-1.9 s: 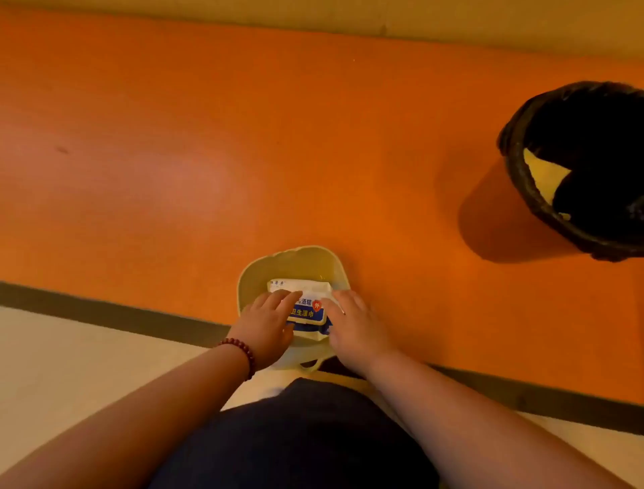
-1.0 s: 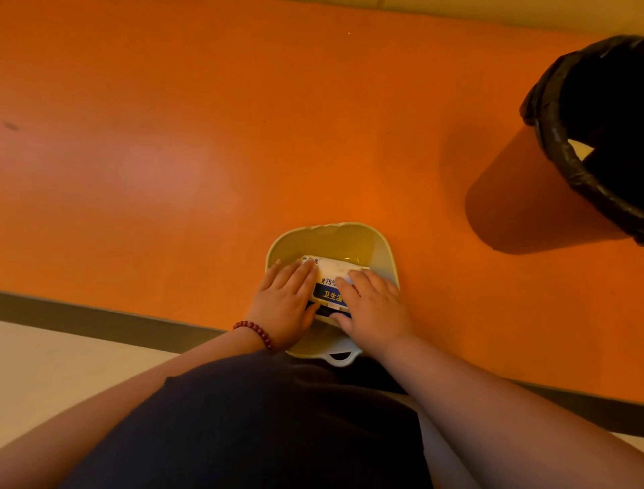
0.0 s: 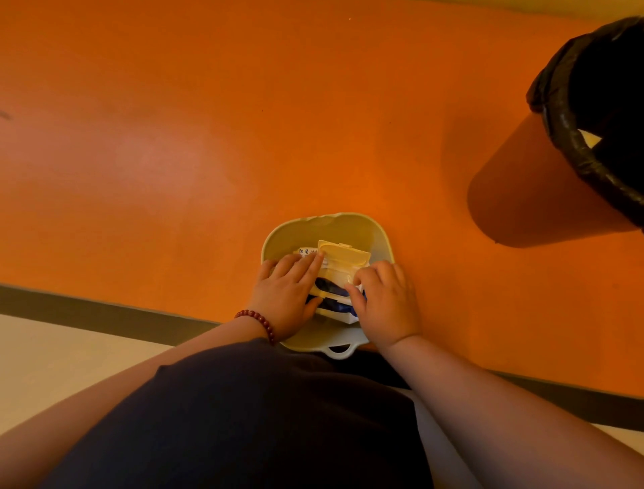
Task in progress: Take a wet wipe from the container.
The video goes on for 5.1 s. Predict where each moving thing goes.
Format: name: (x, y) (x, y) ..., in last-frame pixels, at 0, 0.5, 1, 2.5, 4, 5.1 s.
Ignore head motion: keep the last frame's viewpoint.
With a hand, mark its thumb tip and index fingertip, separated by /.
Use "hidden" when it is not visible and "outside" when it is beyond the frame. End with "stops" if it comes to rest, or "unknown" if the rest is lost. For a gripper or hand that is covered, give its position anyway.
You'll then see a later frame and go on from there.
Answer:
left hand: (319, 297)/(317, 251) (319, 299)/(313, 258) (319, 293)/(312, 258) (317, 291)/(312, 255) (307, 295)/(303, 292) (309, 281)/(303, 287)
right hand: (348, 285)/(359, 283) (346, 290)/(356, 288) (347, 293)/(355, 288) (342, 283)/(342, 286) (329, 282)/(328, 277) (329, 278)/(335, 279)

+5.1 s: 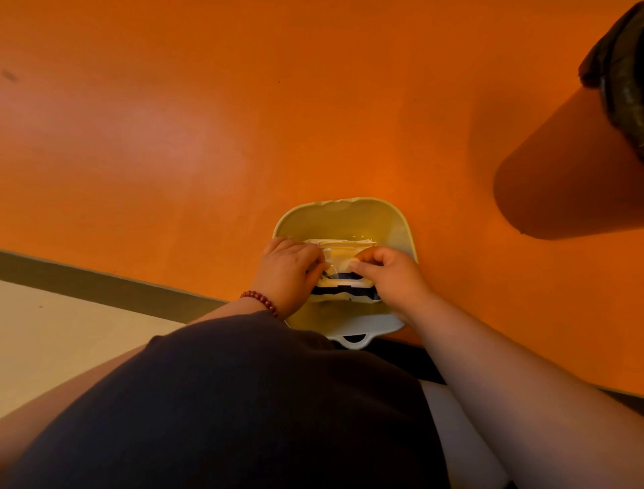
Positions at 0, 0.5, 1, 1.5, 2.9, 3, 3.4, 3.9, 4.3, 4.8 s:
white wet wipe: (344, 265) (344, 265) (362, 247) (395, 215) (363, 234) (363, 233) (362, 242) (354, 237) (364, 242) (371, 240)
blue and white wet wipe pack with flip lid: (342, 272) (342, 276) (348, 276) (349, 272) (353, 280) stops
left hand: (325, 263)/(318, 268) (323, 262)/(319, 263) (325, 257)/(321, 262) (335, 240)/(323, 225) (348, 215)/(361, 207) (352, 201)/(364, 209) (343, 201)/(366, 217) (326, 207)/(337, 214) (356, 230)/(359, 226) (344, 226)/(360, 230)
right hand: (346, 260)/(352, 262) (340, 264)/(350, 263) (385, 238)/(388, 242) (426, 182)/(428, 190) (373, 211)/(381, 207) (376, 208)/(377, 204) (378, 213)/(379, 205) (384, 214)/(384, 213) (375, 210)/(381, 213) (388, 214)/(379, 205)

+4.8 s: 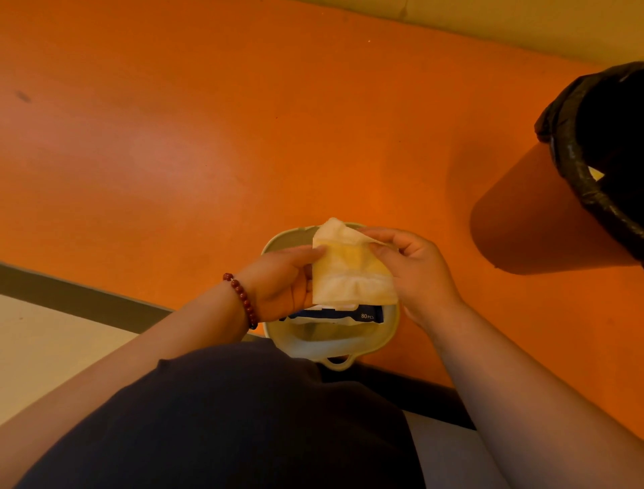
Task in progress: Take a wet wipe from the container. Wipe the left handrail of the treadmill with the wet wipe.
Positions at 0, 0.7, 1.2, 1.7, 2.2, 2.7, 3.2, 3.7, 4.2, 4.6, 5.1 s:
white wet wipe: (349, 267) (344, 273) (357, 256) (456, 278) hidden hidden hidden hidden hidden hidden hidden
left hand: (325, 252)/(340, 257) (332, 263)/(344, 249) (337, 259)/(348, 237) (413, 274)/(415, 237) unknown
right hand: (365, 244)/(356, 235) (350, 260)/(351, 246) (353, 263)/(353, 263) (497, 297)/(459, 274) unknown

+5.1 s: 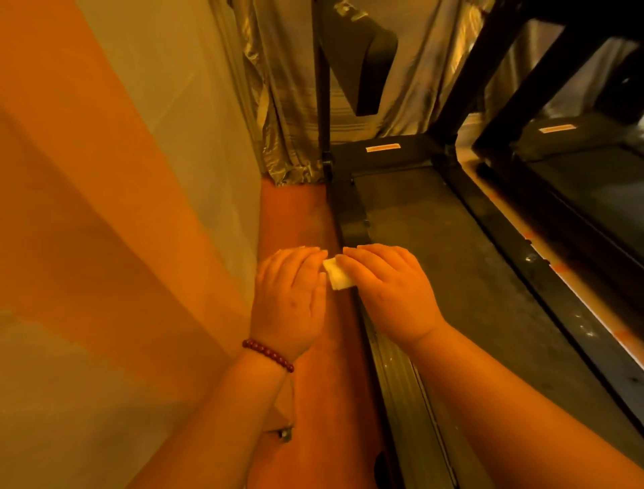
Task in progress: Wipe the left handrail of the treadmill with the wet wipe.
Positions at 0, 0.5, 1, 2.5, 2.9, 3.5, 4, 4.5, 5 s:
white wet wipe: (339, 273) (349, 213) (335, 111) outside outside outside outside outside outside
left hand: (320, 268)/(321, 252) (332, 197)/(333, 183) (317, 90)/(319, 89) outside outside outside outside outside outside
right hand: (352, 276)/(341, 256) (358, 217)/(350, 199) (343, 115)/(338, 99) outside outside outside outside outside outside

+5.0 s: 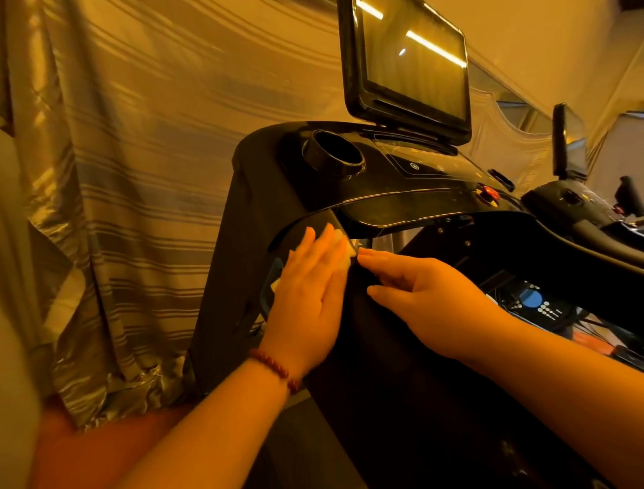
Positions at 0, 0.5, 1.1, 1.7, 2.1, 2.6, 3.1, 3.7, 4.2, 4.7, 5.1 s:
white wet wipe: (315, 267) (312, 252) (311, 278) (286, 256) (273, 264) (264, 280) (270, 296) (267, 294) (268, 279) (305, 295) (312, 298)
left hand: (344, 261)/(343, 227) (345, 240)/(342, 206) (337, 292)/(329, 247) (307, 262)/(283, 225) (287, 260)/(262, 236) (276, 274)/(257, 255) (289, 291)/(264, 270) (281, 294)/(268, 267) (285, 276)/(265, 253) (332, 299)/(325, 258) (333, 302)/(334, 260)
right hand: (366, 286)/(345, 243) (362, 289)/(345, 242) (354, 291)/(342, 235) (323, 294)/(308, 230) (315, 309)/(289, 234) (313, 309)/(286, 235) (316, 301)/(286, 234) (323, 292)/(289, 233) (340, 309)/(308, 242) (358, 318)/(328, 246) (361, 318)/(329, 247)

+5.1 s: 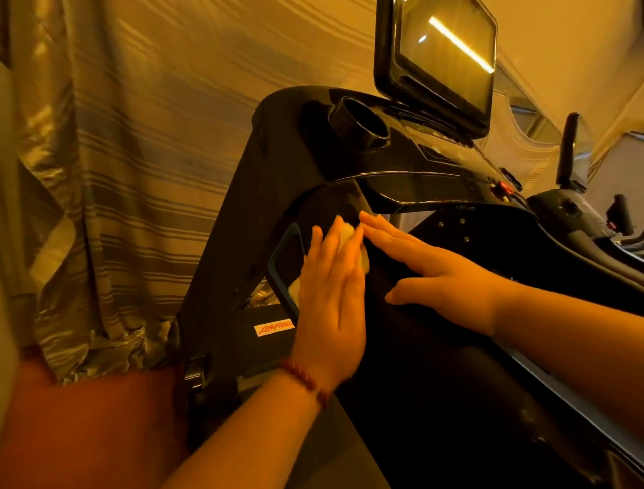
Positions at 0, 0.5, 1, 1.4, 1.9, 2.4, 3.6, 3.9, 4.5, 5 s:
white wet wipe: (335, 261) (348, 285) (317, 267) (316, 295) (308, 287) (331, 257) (366, 274) (357, 304) (326, 327) (355, 279)
left hand: (357, 267)/(360, 227) (372, 292)/(366, 247) (340, 264)/(317, 231) (338, 289)/(309, 260) (331, 276)/(296, 250) (361, 256)/(336, 216) (384, 273)/(383, 238) (378, 302)/(356, 263) (345, 319)/(315, 288) (376, 284)/(367, 241)
right hand: (379, 288)/(355, 214) (383, 315)/(360, 227) (382, 320)/(350, 235) (382, 320)/(350, 235) (382, 317)/(352, 236) (408, 334)/(383, 245) (416, 335)/(400, 247) (411, 351)/(387, 252) (414, 353)/(386, 256) (431, 358)/(400, 259)

